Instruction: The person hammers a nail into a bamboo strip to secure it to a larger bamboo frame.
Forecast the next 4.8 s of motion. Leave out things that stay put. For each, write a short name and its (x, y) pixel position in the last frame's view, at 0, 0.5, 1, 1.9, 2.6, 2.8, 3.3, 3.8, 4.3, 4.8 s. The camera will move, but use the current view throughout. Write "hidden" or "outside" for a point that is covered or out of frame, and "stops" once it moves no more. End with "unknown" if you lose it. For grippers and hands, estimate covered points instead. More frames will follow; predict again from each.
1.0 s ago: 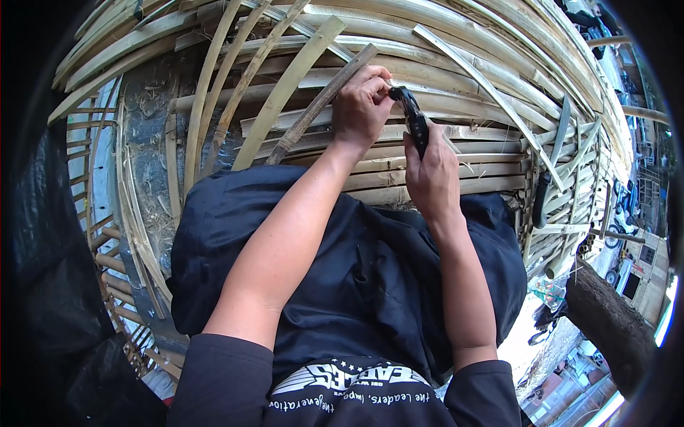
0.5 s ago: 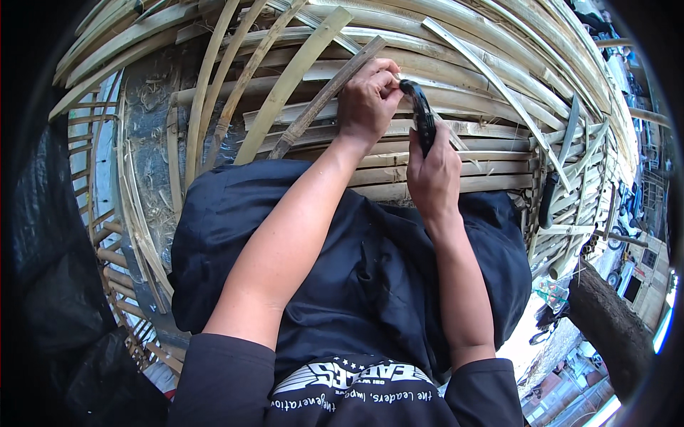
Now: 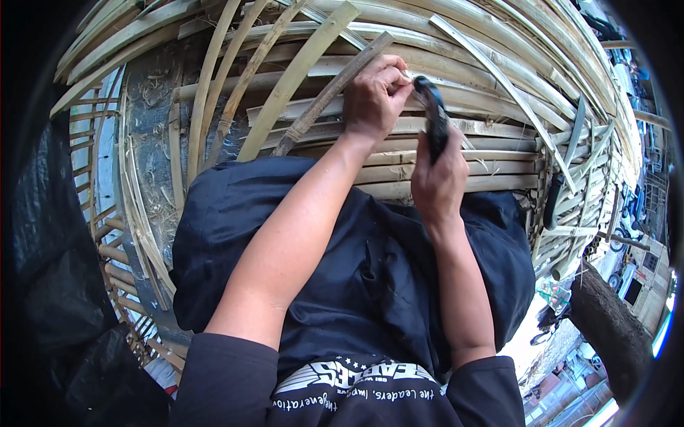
black claw hammer: (435, 109) (450, 116) (454, 117) (458, 119) (450, 116) (434, 111) (442, 116) (458, 119) stops

